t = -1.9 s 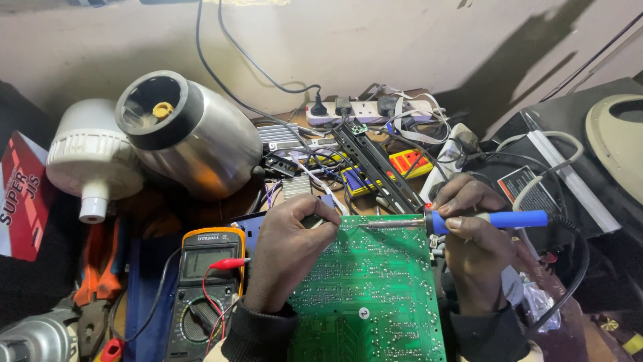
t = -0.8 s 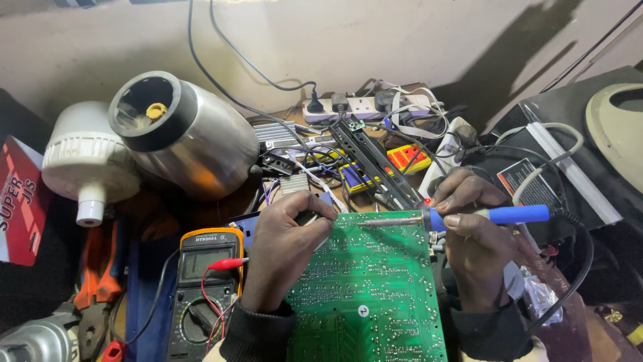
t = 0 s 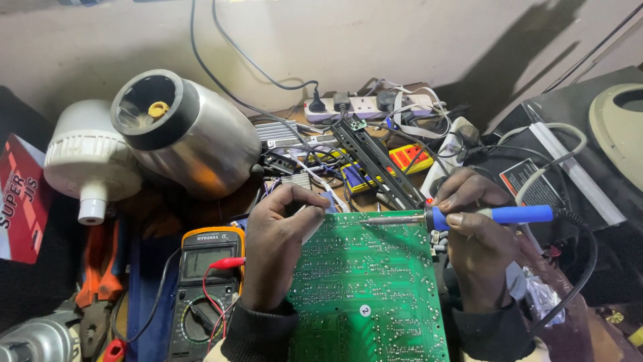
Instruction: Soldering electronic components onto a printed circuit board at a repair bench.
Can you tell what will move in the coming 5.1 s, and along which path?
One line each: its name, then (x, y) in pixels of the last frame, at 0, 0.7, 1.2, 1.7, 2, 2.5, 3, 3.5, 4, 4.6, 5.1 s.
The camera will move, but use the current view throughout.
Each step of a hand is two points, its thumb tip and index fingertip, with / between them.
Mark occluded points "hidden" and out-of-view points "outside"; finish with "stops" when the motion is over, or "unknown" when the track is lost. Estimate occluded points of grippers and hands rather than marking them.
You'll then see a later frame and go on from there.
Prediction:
blue-handled soldering iron: (455, 218) (458, 214) (481, 216) (462, 215) stops
white solder wire spool: (307, 227) (308, 227) (311, 231) (312, 230) (312, 229) (312, 230) (272, 209) (275, 187) (302, 222) (300, 230) (301, 230)
left hand: (321, 213)/(328, 208) (320, 213)/(328, 209) (323, 219)/(330, 215) (322, 218)/(329, 214) (320, 219)/(329, 214) (320, 219)/(329, 213) (242, 179)/(260, 166) (266, 195)/(267, 164) (295, 199)/(306, 199) (304, 208)/(311, 207) (301, 207)/(311, 207)
right hand: (459, 226)/(450, 215) (470, 218)/(465, 209) (502, 223)/(493, 218) (473, 220)/(465, 212) (470, 219)/(463, 209) (468, 228)/(464, 224) (471, 226)/(462, 227) (473, 229)/(467, 227) (473, 226)/(466, 214) (479, 225)/(477, 224) (473, 224)/(465, 215)

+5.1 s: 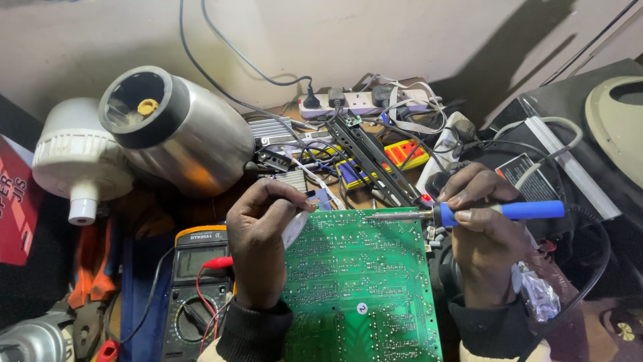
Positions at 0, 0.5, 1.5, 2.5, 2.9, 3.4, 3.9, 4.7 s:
blue-handled soldering iron: (456, 214) (456, 215) (457, 198) (456, 212) stops
right hand: (468, 221)/(461, 211) (467, 223)/(462, 215) (460, 200)/(460, 194) (471, 218)/(464, 209) (471, 221)/(465, 212) (470, 220)/(466, 216) (468, 220)/(465, 211) (474, 218)/(467, 209)

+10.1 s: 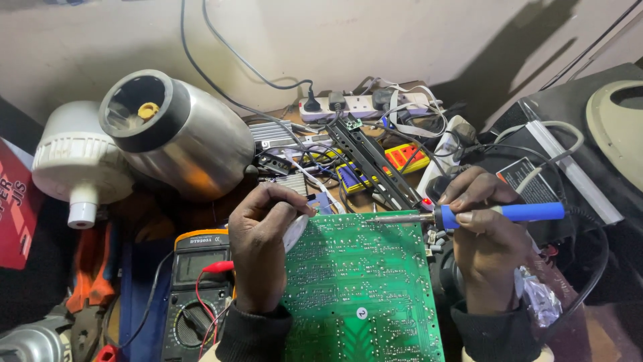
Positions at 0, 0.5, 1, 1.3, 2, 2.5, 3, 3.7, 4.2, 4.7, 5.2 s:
blue-handled soldering iron: (456, 216) (461, 214) (458, 216) (463, 214) (469, 213) (469, 213) (468, 213) (470, 212) (464, 214) stops
right hand: (469, 221)/(464, 216) (479, 220)/(472, 218) (474, 222)/(468, 221) (478, 220)/(469, 212) (484, 218)/(476, 213) (484, 219)/(476, 213) (483, 219)/(477, 215) (485, 219)/(478, 214) (478, 220)/(471, 216) (478, 229)/(471, 219) (478, 227)/(471, 219)

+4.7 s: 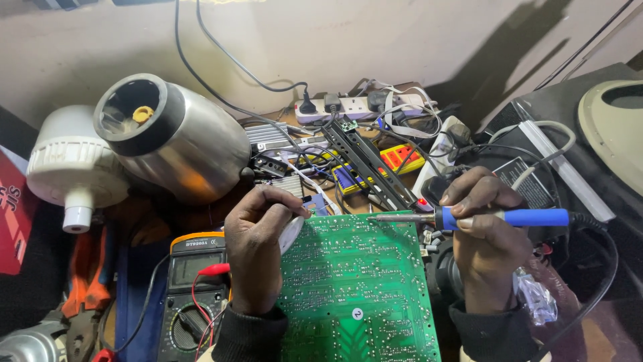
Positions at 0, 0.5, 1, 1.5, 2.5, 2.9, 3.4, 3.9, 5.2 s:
blue-handled soldering iron: (458, 218) (457, 217) (459, 218) (459, 217) (417, 228) (387, 228) (420, 240) (435, 204) (465, 263)
white solder wire spool: (290, 233) (290, 234) (292, 234) (291, 234) (242, 225) (257, 244) hidden hidden hidden
green printed circuit board: (357, 306) (357, 306) (357, 306) (357, 306) (327, 297) (318, 281) (339, 292) (353, 349) (353, 349)
left hand: (292, 210)/(300, 210) (291, 210)/(301, 211) (291, 210)/(303, 210) (292, 210)/(302, 209) (238, 202)/(244, 191) (263, 222)/(259, 201) (319, 233)/(325, 233) (329, 260)/(335, 242) (346, 270)/(350, 258)
right hand: (471, 229)/(464, 219) (471, 227)/(465, 219) (472, 226)/(465, 220) (471, 226)/(466, 218) (403, 233)/(412, 207) (373, 233)/(384, 211) (406, 248)/(422, 230) (428, 221)/(436, 195) (475, 278)/(471, 281)

